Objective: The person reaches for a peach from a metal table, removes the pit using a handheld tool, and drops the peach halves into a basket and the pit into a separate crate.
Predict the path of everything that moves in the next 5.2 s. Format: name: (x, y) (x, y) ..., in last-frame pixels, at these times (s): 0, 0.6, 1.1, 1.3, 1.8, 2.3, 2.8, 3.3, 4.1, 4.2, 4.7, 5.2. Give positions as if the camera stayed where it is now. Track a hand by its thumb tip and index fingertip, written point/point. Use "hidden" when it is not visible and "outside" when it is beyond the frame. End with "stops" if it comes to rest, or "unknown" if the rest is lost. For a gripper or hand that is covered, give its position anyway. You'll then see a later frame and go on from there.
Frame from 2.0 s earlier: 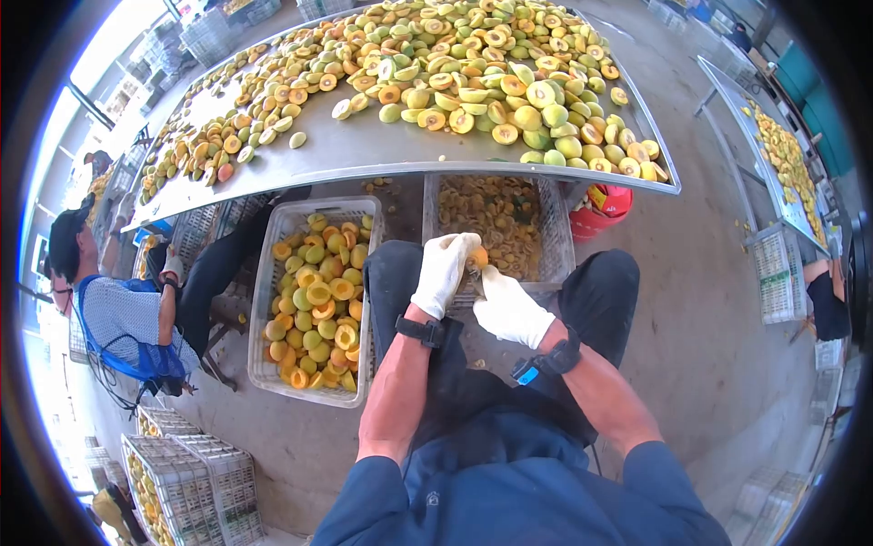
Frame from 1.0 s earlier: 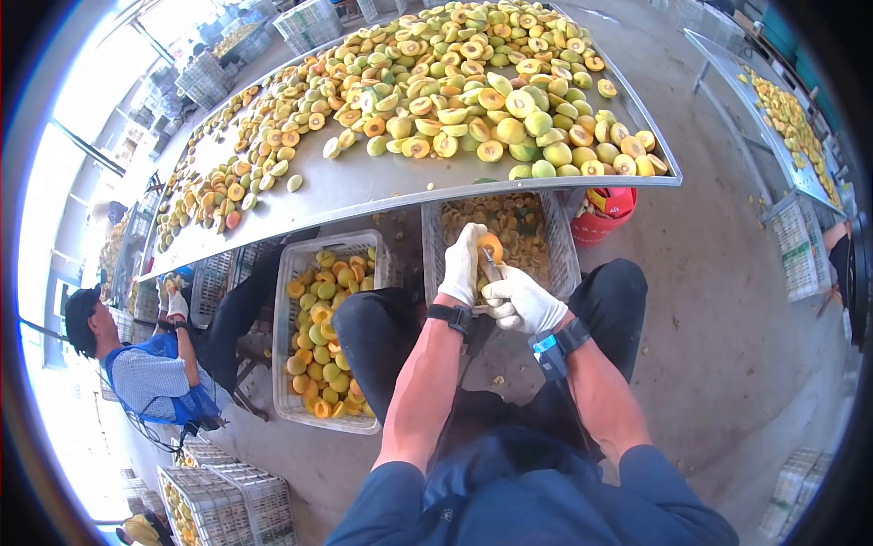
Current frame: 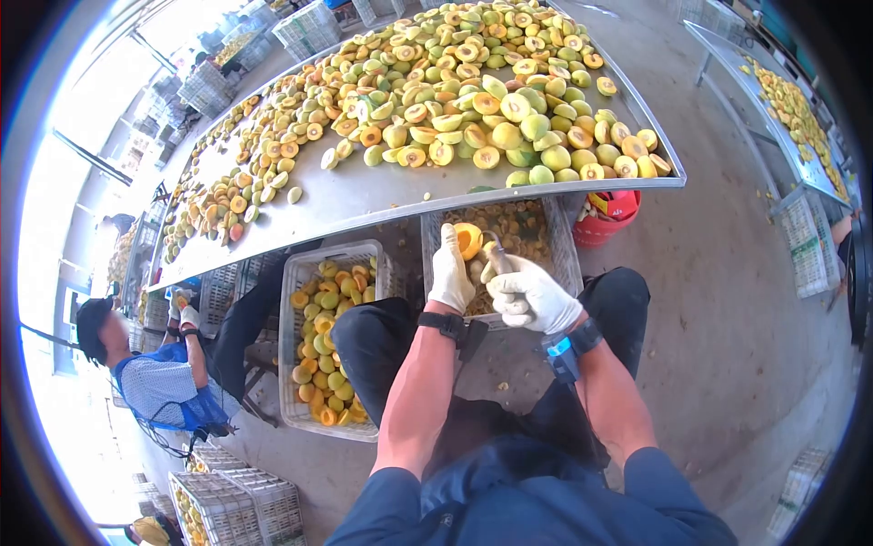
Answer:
metal pitting tool: (498, 258) (507, 245) (483, 267) (491, 273) (494, 271) (499, 276) (513, 294) (514, 307) (468, 338) (466, 336) (476, 350) (471, 353)
yellow peach half: (411, 157) (411, 157) (411, 157) (412, 171) (417, 216) (424, 279) (463, 312) (453, 321) (453, 326) (453, 327) (464, 336) (460, 336)
left hand: (446, 227)/(471, 233) (339, 243)/(319, 237) (380, 172)/(375, 165) (411, 155)/(408, 147) (416, 178)/(407, 184) (416, 281)/(435, 277) (461, 311)/(474, 289) (421, 303)/(459, 314) (435, 315)/(463, 311) (434, 316)/(460, 312) (447, 315)/(470, 320) (444, 318)/(465, 322)
right hand: (495, 283)/(489, 277) (507, 270)/(502, 258) (500, 278)/(498, 271) (508, 279)/(507, 274) (507, 282)/(506, 269) (507, 289)/(503, 275) (517, 313)/(511, 300) (518, 324)/(513, 309) (476, 351)/(477, 332) (475, 350)/(475, 332) (486, 365)/(486, 348) (473, 369)/(470, 349)

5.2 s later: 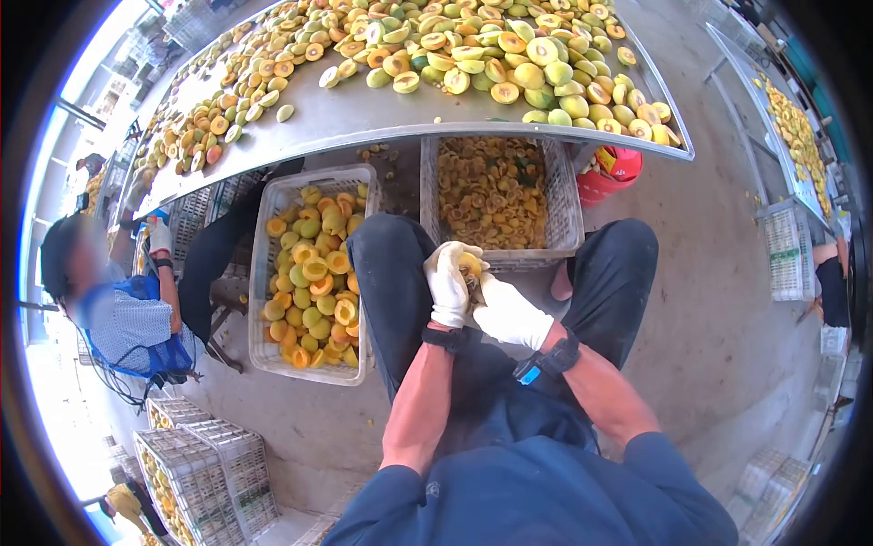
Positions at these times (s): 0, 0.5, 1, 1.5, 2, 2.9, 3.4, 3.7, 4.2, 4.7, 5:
metal pitting tool: (476, 287) (491, 273) (507, 242) (516, 218) (528, 185) (530, 153) (534, 174) (529, 182) (537, 154) (499, 170) (473, 203)
yellow peach half: (468, 266) (482, 252) (506, 225) (512, 206) (478, 190) hidden hidden hidden hidden hidden hidden
yellow peach half: (456, 81) (456, 81) (456, 81) (456, 81) (456, 81) (456, 81) (456, 81) (459, 78) (475, 93) (472, 187) (456, 217)
left hand: (454, 244)/(475, 252) (475, 231)/(497, 243) (497, 196)/(516, 222) (499, 178)/(521, 205) (471, 166)/(473, 173) (388, 151)/(371, 146) (469, 124)/(457, 119) (469, 46)/(463, 79) (481, 85)/(480, 92) (462, 173)/(481, 172) (431, 200)/(461, 195)
right hand: (479, 303)/(475, 283) (494, 297)/(495, 293) (510, 263)/(508, 265) (522, 237)/(519, 237) (530, 209)/(532, 170) (541, 178)/(535, 145) (551, 187)/(537, 162) (545, 194)/(533, 176) (547, 177)/(543, 146) (490, 196)/(486, 187) (474, 225)/(480, 205)

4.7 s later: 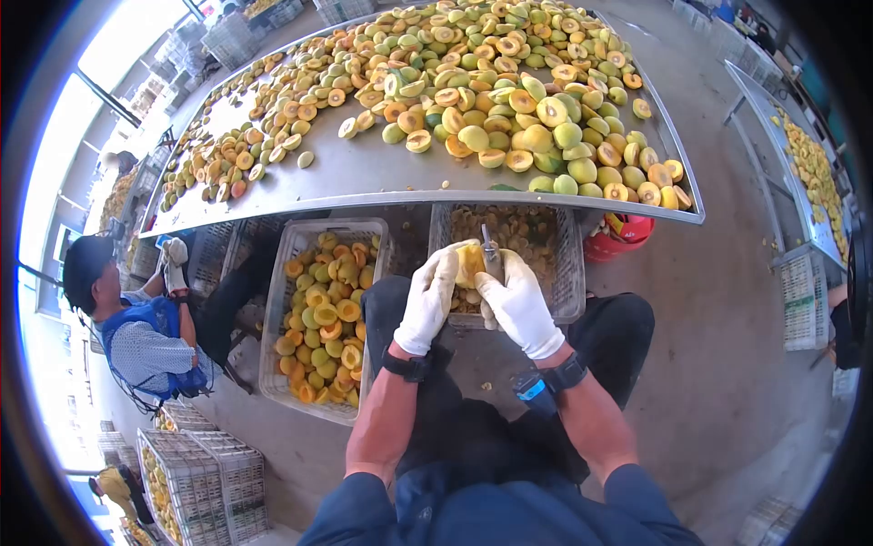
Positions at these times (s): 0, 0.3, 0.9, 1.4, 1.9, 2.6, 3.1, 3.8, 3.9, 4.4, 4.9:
metal pitting tool: (490, 253) (463, 283) (458, 315) (468, 315) (481, 322) (479, 316) (516, 284) (517, 265) (506, 267) (504, 281) (511, 283)
yellow peach half: (467, 263) (453, 288) (446, 294) (455, 299) (473, 306) (477, 290) (477, 247) hidden hidden hidden hidden
yellow-green peach half: (492, 157) (492, 157) (492, 157) (492, 157) (492, 157) (492, 157) (492, 157) (492, 157) (492, 157) (489, 155) (490, 178)
left hand: (452, 256)/(473, 252) (428, 272)/(457, 269) (425, 282)/(453, 273) (436, 284)/(463, 283) (472, 293)/(485, 282) (482, 278)/(491, 269) (474, 225)/(490, 224) (348, 222)/(338, 223) (379, 209)/(375, 206) (500, 153)/(490, 145) (500, 182)/(479, 165)
right hand: (477, 279)/(477, 267) (463, 304)/(470, 285) (464, 331)/(471, 319) (473, 340)/(478, 318) (485, 346)/(484, 325) (476, 336)/(490, 335) (512, 308)/(509, 306) (527, 282)/(523, 252) (519, 283)/(515, 255) (516, 295)/(512, 283) (522, 297)/(519, 285)

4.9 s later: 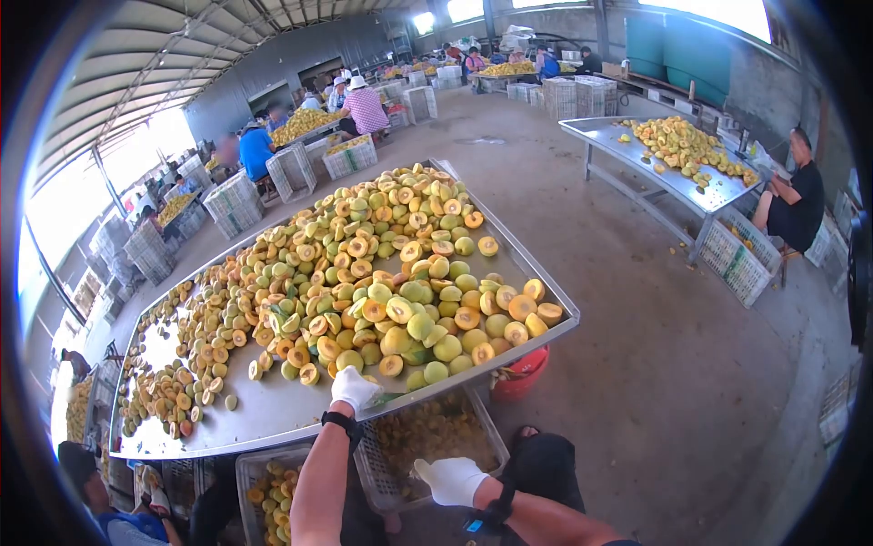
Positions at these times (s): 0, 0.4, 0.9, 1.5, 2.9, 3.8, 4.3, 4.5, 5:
metal pitting tool: (416, 474) (412, 465) (396, 498) (401, 523) (418, 530) (408, 535) (416, 534) (412, 537) (407, 535)
yellow-green peach half: (374, 388) (380, 473) (390, 510) (376, 518) (397, 522) (390, 524) (404, 525) (404, 523) (401, 517)
left hand: (380, 390)/(359, 381) (398, 476)/(387, 466) (377, 500)/(395, 492) (358, 508)/(375, 499) (389, 508)/(399, 498) (382, 514)/(385, 502) (403, 513)/(410, 504) (405, 514)/(413, 506) (398, 500)/(407, 497)
right hand: (429, 482)/(425, 472) (416, 479)/(416, 463) (394, 514)/(393, 510) (407, 535)/(406, 522) (428, 541)/(421, 525) outside/(409, 533) outside/(426, 545) outside outside

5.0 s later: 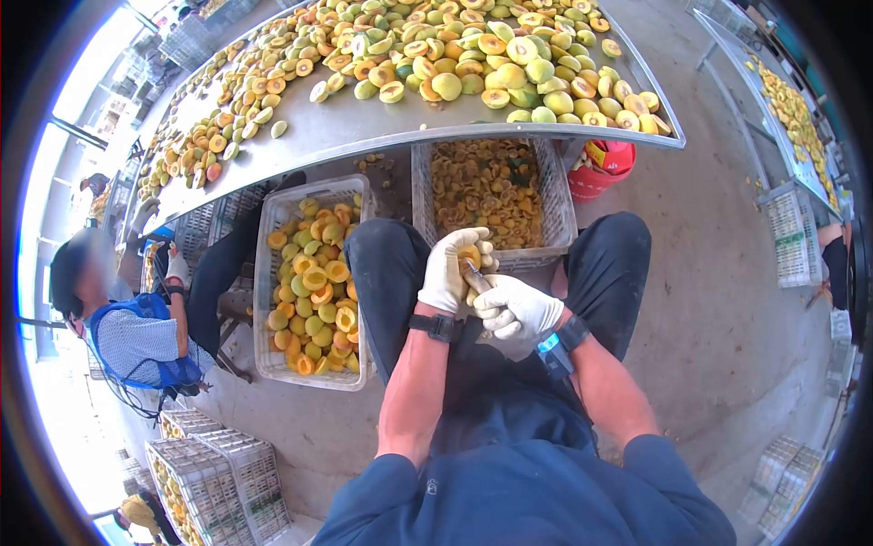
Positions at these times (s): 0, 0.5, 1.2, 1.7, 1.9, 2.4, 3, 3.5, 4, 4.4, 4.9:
metal pitting tool: (476, 278) (491, 209) (474, 175) (502, 189) (493, 201) (487, 219) (494, 194) (460, 241) (453, 252) (451, 257) (472, 270)
yellow-green peach half: (469, 257) (446, 213) (458, 207) hidden hidden hidden hidden hidden hidden hidden hidden
pale yellow peach half: (446, 86) (446, 86) (446, 86) (446, 86) (446, 86) (443, 94) (437, 108) (435, 225) (435, 239) (434, 244) (459, 251)
left hand: (473, 234)/(484, 234) (433, 193)/(445, 188) (449, 181)/(458, 185) (306, 199)/(286, 188) (328, 189)/(312, 174) (456, 93)/(454, 79) (417, 84)/(443, 104) (405, 219)/(443, 202) (409, 224)/(444, 211) (411, 231)/(441, 216) (450, 228)/(473, 228)
right hand: (478, 303)/(482, 300) (495, 233)/(492, 206) (471, 198)/(474, 183) (510, 202)/(513, 191) (509, 208)/(508, 200) (504, 227)/(502, 224) (510, 205)/(509, 196) (466, 259)/(473, 242) (457, 272)/(466, 250) (457, 273)/(462, 258) (475, 289)/(471, 277)

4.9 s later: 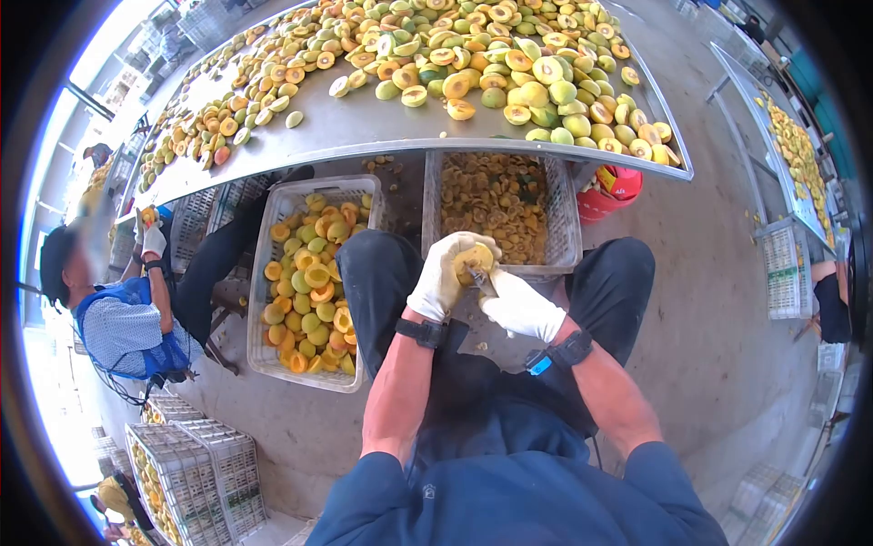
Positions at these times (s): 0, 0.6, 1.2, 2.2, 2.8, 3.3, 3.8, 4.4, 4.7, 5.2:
metal pitting tool: (483, 283) (477, 295) (485, 274) (526, 207) (520, 220) (510, 224) (512, 212) (486, 251) (482, 256) (483, 272)
pale yellow peach half: (473, 262) (480, 274) (468, 251) (328, 201) hidden hidden hidden hidden hidden hidden
yellow-green peach half: (413, 96) (413, 96) (413, 96) (413, 96) (413, 96) (418, 96) (420, 111) (468, 239) (466, 245) (471, 256)
left hand: (467, 238)/(489, 240) (477, 253)/(487, 256) (455, 230)/(481, 234) (321, 186)/(326, 172) (361, 142)/(353, 144) (425, 97)/(413, 96) (421, 95)/(428, 102) (447, 215)/(487, 221) (445, 224)/(483, 226) (454, 229)/(485, 245)
right hand: (485, 301)/(481, 289) (479, 318)/(479, 316) (490, 296)/(485, 296) (538, 223)/(524, 188) (537, 239)/(519, 207) (528, 243)/(509, 213) (524, 231)/(519, 197) (490, 270)/(496, 253) (485, 275)/(491, 261) (495, 286)/(497, 273)

